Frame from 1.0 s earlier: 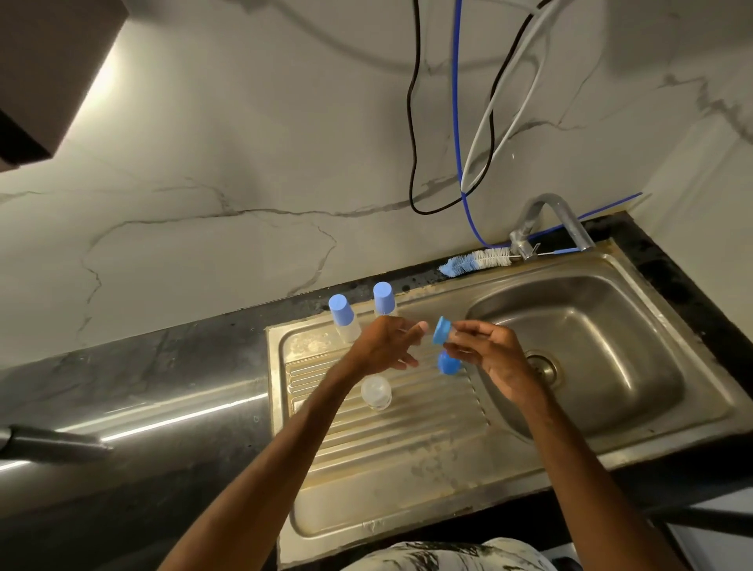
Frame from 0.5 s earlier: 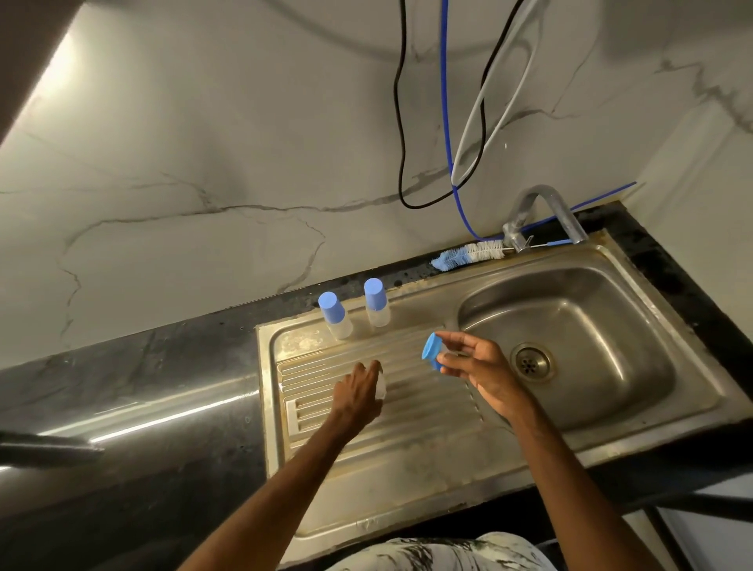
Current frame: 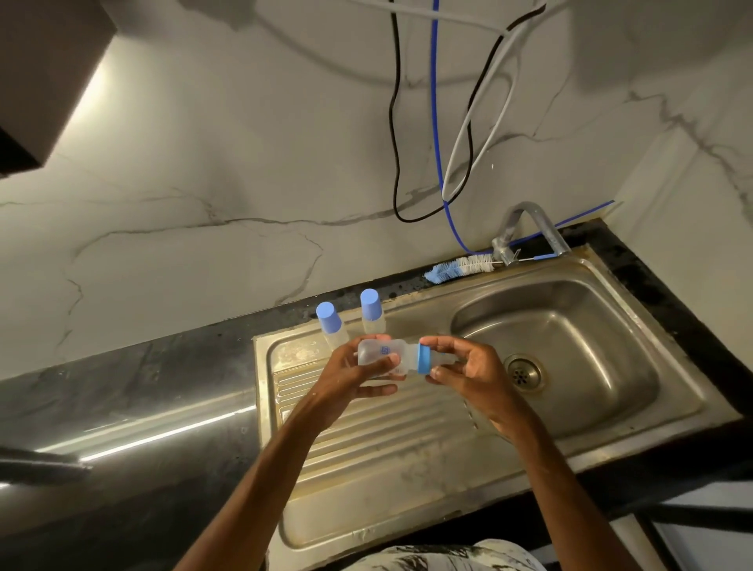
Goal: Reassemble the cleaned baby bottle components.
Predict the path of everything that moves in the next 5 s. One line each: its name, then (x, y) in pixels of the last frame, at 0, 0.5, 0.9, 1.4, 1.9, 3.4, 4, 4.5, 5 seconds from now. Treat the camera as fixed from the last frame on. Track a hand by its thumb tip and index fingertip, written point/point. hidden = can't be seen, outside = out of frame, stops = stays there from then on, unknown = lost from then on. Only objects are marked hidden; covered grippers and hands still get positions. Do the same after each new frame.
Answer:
clear plastic baby bottle: (386, 356) (397, 362) (394, 359) (396, 352) (403, 338) (376, 349) (381, 349) (390, 365) (405, 331)
blue screw ring with clear nipple: (424, 359) (436, 363) (435, 352) (437, 346) (441, 334) (404, 345) (411, 341) hidden hidden
blue dome bottle cap: (435, 371) (435, 371) (435, 371) (435, 371) (435, 371) (443, 362) (432, 337) (436, 346) (427, 307)
left hand: (396, 357)/(391, 341) (413, 375)/(409, 344) (412, 371)/(406, 338) (413, 364)/(408, 330) (416, 349)/(412, 316) (397, 366)/(374, 343) (400, 362)/(400, 325) (409, 374)/(406, 333) (409, 357)/(388, 316)
right hand: (435, 373)/(426, 344) (436, 350)/(431, 353) (437, 349)/(435, 336) (438, 347)/(436, 330) (438, 338)/(435, 327) (440, 369)/(438, 357) (423, 351)/(420, 321) (419, 359)/(416, 337) (414, 328)/(426, 299)

